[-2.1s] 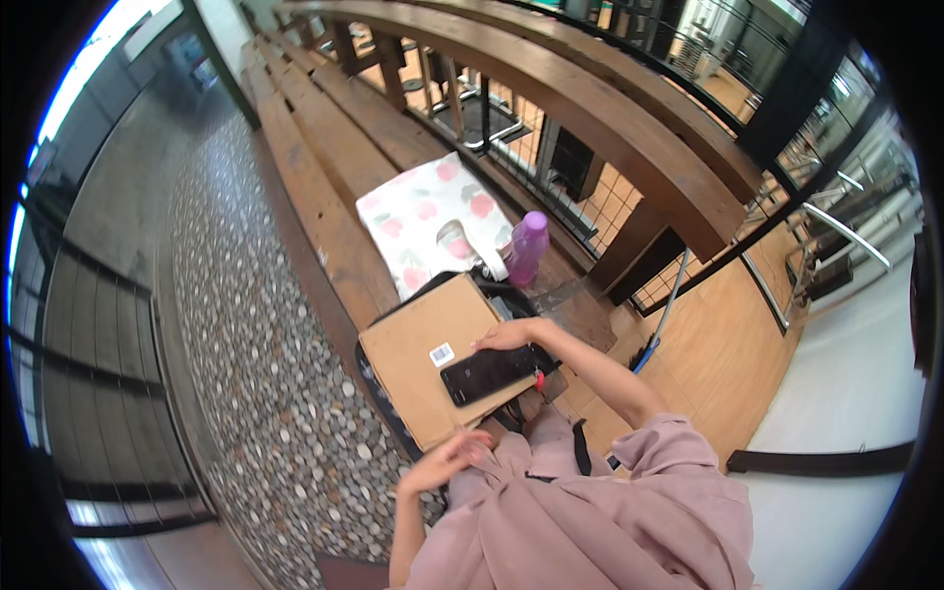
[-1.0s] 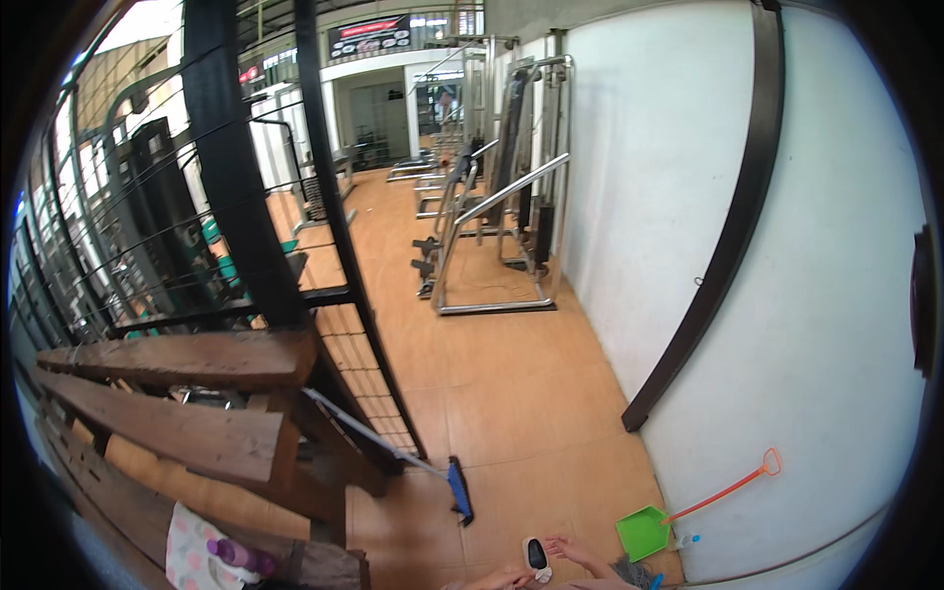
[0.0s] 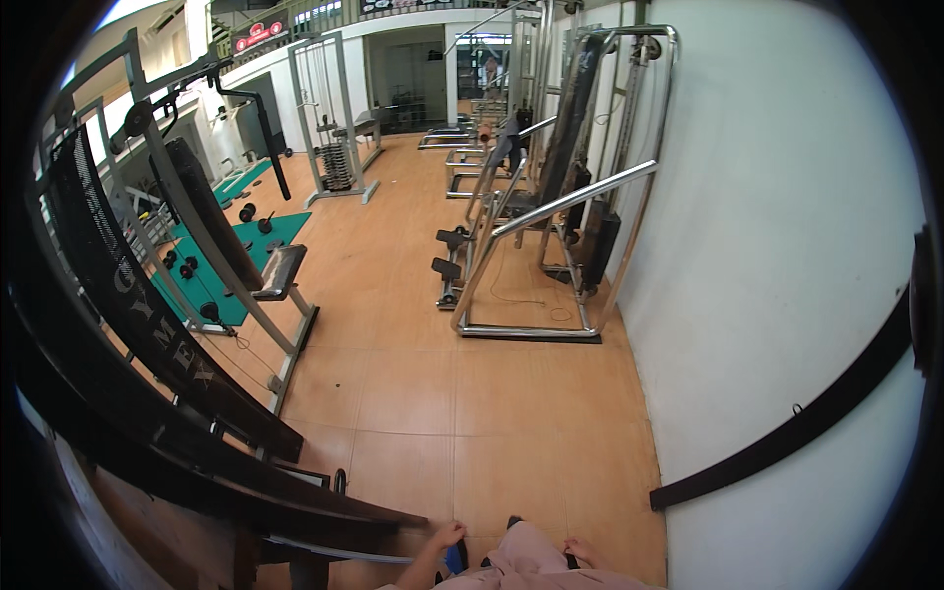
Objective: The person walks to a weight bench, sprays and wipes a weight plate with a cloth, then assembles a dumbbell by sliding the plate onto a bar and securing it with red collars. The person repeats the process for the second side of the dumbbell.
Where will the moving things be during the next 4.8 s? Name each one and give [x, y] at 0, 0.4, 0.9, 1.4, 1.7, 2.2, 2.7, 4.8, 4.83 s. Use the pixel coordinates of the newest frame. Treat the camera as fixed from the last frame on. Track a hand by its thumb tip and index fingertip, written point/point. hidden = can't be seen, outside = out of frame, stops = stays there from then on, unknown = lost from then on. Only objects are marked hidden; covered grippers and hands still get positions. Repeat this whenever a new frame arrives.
left hand: [466, 528]/[468, 531] [440, 511]/[438, 518] [412, 446]/[419, 453] [360, 329]/[360, 335] [373, 288]/[376, 293] [333, 297]/[334, 306] [291, 243]/[291, 247] [163, 294]/[167, 297] [161, 295]/[164, 298]
right hand: [564, 539]/[559, 543] [549, 485]/[550, 495] [490, 371]/[491, 377] [452, 320]/[456, 327] [425, 279]/[429, 286] [375, 233]/[373, 235] [360, 229]/[360, 231] [171, 261]/[171, 262] [172, 260]/[172, 262]

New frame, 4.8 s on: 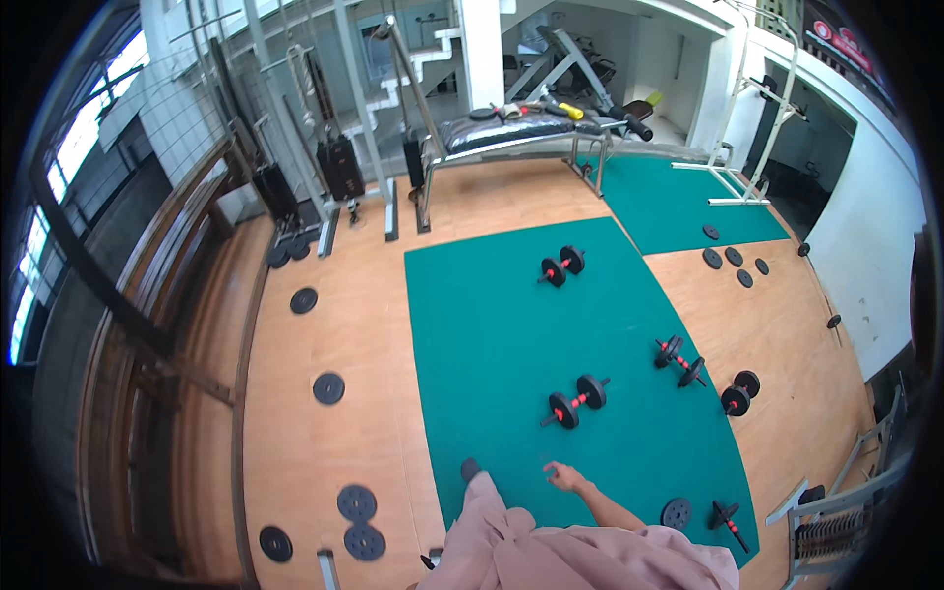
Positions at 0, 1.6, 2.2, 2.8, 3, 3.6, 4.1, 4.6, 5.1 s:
clear spray bottle: [544, 94] [544, 94] [544, 94] [544, 94] [544, 94] [550, 93] [551, 80] [522, 83] [503, 102]
left hand: [436, 551]/[440, 553] [453, 209]/[453, 214] [470, 170]/[469, 173] [485, 118]/[486, 117] [495, 121]/[497, 121] [518, 118]/[515, 113] [524, 124]/[516, 120] [486, 119]/[477, 114] [482, 129]/[469, 126]
right hand: [547, 481]/[547, 470] [527, 229]/[527, 230] [527, 157]/[527, 159] [517, 111]/[517, 109] [535, 114]/[537, 113] [549, 105]/[555, 95] [553, 83]/[560, 79] [521, 88]/[520, 91] [496, 108]/[498, 111]

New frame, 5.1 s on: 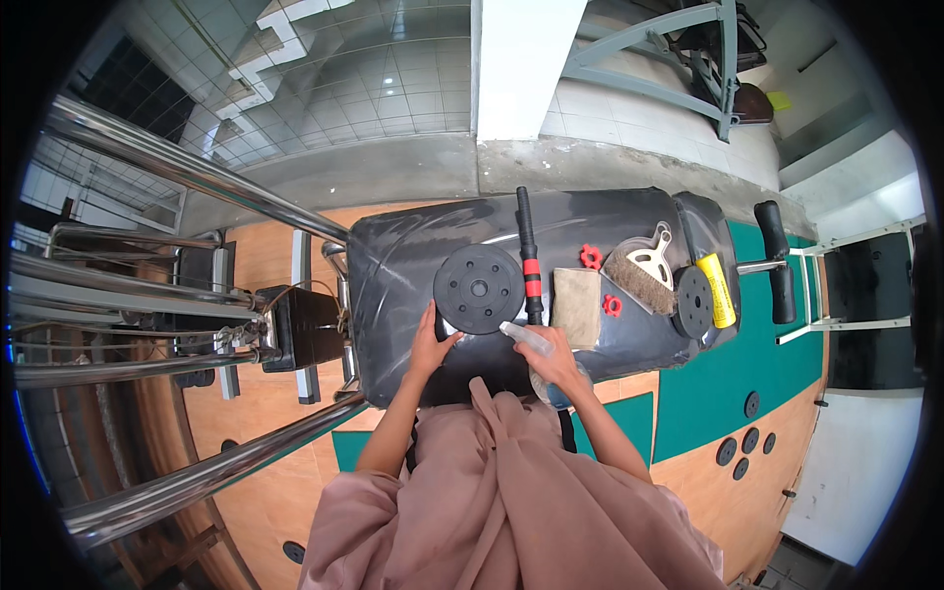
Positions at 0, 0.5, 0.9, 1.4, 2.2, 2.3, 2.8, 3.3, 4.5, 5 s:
clear spray bottle: [546, 369] [531, 367] [525, 366] [534, 359] [530, 365] [530, 366] [553, 393] [625, 377] [695, 215] [691, 223]
left hand: [463, 336]/[428, 298] [466, 335]/[433, 298] [466, 336]/[433, 298] [465, 335]/[432, 298] [464, 335]/[431, 299] [463, 335]/[431, 299] [462, 335]/[428, 299] [515, 346]/[512, 317] [584, 331]/[583, 314] [553, 331]/[530, 307]
right hand: [518, 346]/[520, 342] [507, 336]/[508, 335] [509, 335]/[507, 329] [528, 318]/[521, 312] [515, 327]/[509, 319] [515, 327]/[509, 320] [538, 353]/[532, 349] [634, 353]/[629, 336] [684, 216]/[703, 203] [682, 246]/[702, 220]

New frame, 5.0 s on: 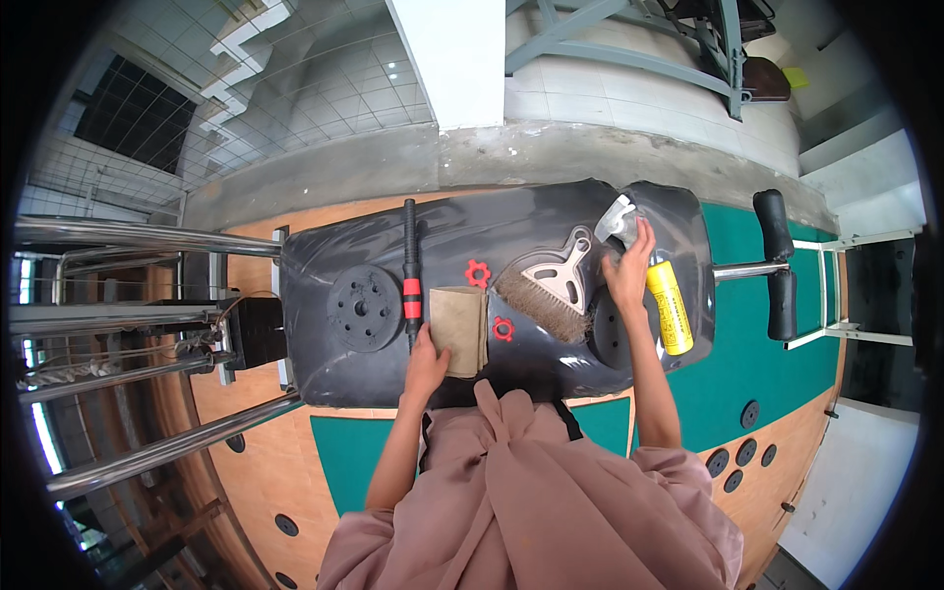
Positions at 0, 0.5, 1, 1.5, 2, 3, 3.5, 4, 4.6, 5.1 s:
folded beige cloth: [457, 330] [456, 339] [388, 343] [391, 350] [369, 320] [362, 331] [373, 346] [380, 343] [395, 292] [382, 289]
black weight plate: [363, 308] [363, 308] [363, 308] [363, 308] [388, 302] [392, 305] [393, 307] [392, 304] [383, 308] [382, 310]
left hand: [447, 348]/[425, 322] [450, 346]/[447, 327] [393, 365]/[388, 336] [390, 390]/[392, 344] [373, 352]/[344, 311] [377, 354]/[349, 316] [362, 353]/[349, 317] [353, 346]/[349, 314] [375, 353]/[343, 312] [375, 353]/[343, 312]
right hand: [612, 253]/[638, 220] [468, 341]/[488, 312] [385, 345]/[423, 301] [410, 343]/[407, 332] [365, 337]/[357, 314] [358, 341]/[347, 327] [370, 362]/[357, 346] [379, 359]/[368, 343] [388, 308]/[383, 285] [374, 301]/[368, 280]

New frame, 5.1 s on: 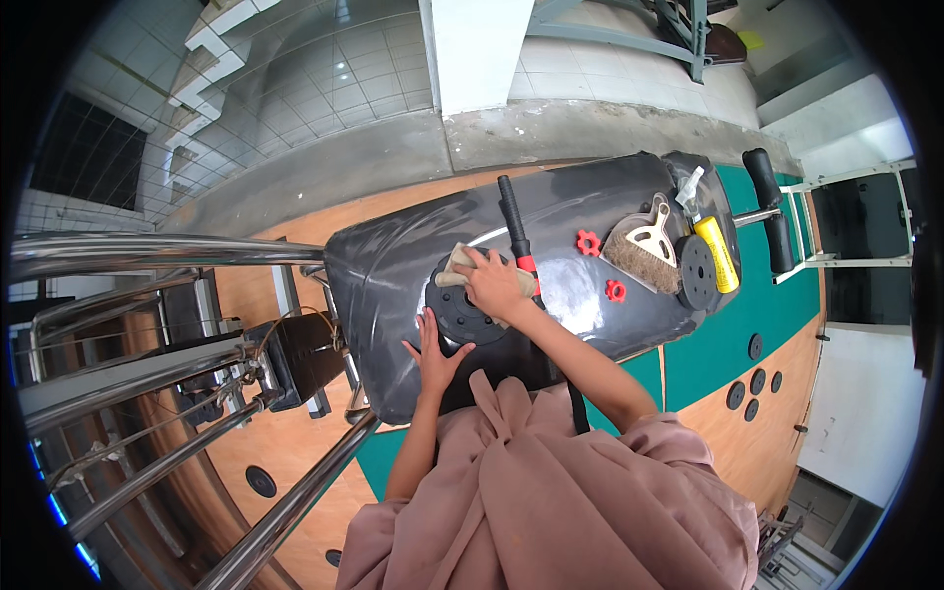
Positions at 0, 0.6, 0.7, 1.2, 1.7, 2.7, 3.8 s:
folded beige cloth: [484, 273] [489, 366] [518, 369] [526, 291] [490, 324] [476, 378] [439, 365]
black weight plate: [470, 298] [473, 295] [472, 295] [469, 302] [460, 305] [438, 327] [431, 329]
left hand: [475, 345]/[425, 309] [472, 347]/[426, 305] [480, 348]/[444, 300] [482, 356]/[470, 292] [479, 351]/[459, 302] [404, 319]/[443, 317] [381, 331]/[418, 319]
right hand: [474, 287]/[461, 266] [499, 382]/[485, 355] [519, 373]/[507, 345] [525, 287]/[519, 266] [494, 323]/[472, 299] [482, 399]/[452, 385] [446, 362]/[422, 344]

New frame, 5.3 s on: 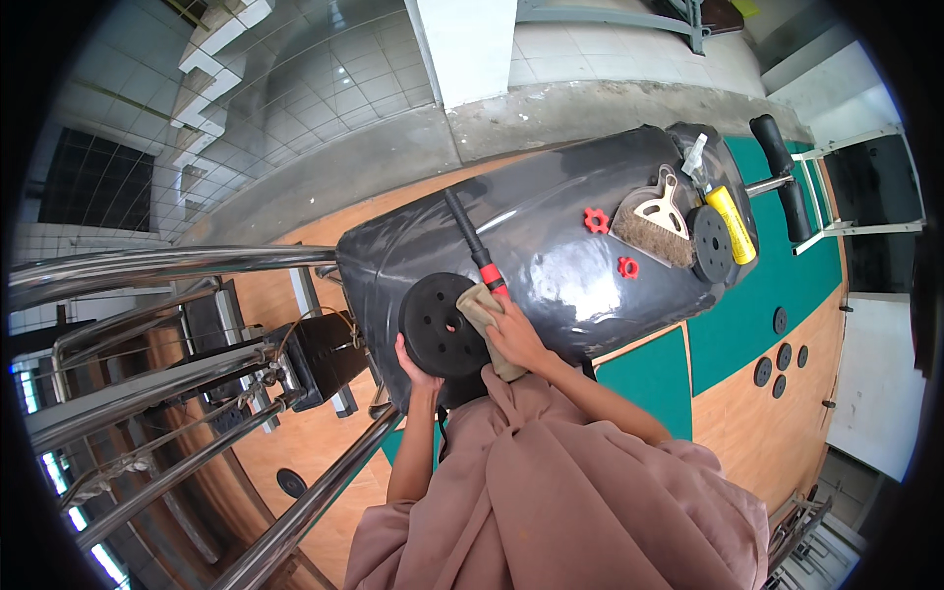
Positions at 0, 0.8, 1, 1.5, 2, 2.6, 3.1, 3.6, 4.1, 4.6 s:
folded beige cloth: [491, 329] [462, 336] [468, 311] [517, 339] [524, 342] [535, 344] [557, 335] [567, 331] [595, 337] [709, 241]
black weight plate: [447, 324] [465, 322] [469, 318] [473, 319] [483, 311] [488, 309] [472, 305] stops
black and red dumbbell bar: [494, 282] [494, 282] [494, 282] [494, 282] [494, 282] [494, 282] [556, 289] [567, 291] [561, 282] [572, 266]
left hand: [397, 332]/[429, 313] [420, 329]/[452, 314] [421, 319]/[453, 305] [426, 327]/[455, 308] [444, 318]/[473, 300] [474, 315]/[483, 292] [507, 342]/[498, 288] [538, 320]/[533, 296] [535, 292]/[537, 296] [532, 293]/[536, 299]
right hand: [492, 328]/[482, 307] [469, 339]/[448, 318] [477, 317]/[456, 297] [515, 322]/[514, 322] [524, 329]/[521, 332] [533, 330]/[529, 313] [557, 326]/[555, 305] [572, 316]/[562, 318] [605, 324]/[592, 325] [702, 234]/[712, 220]

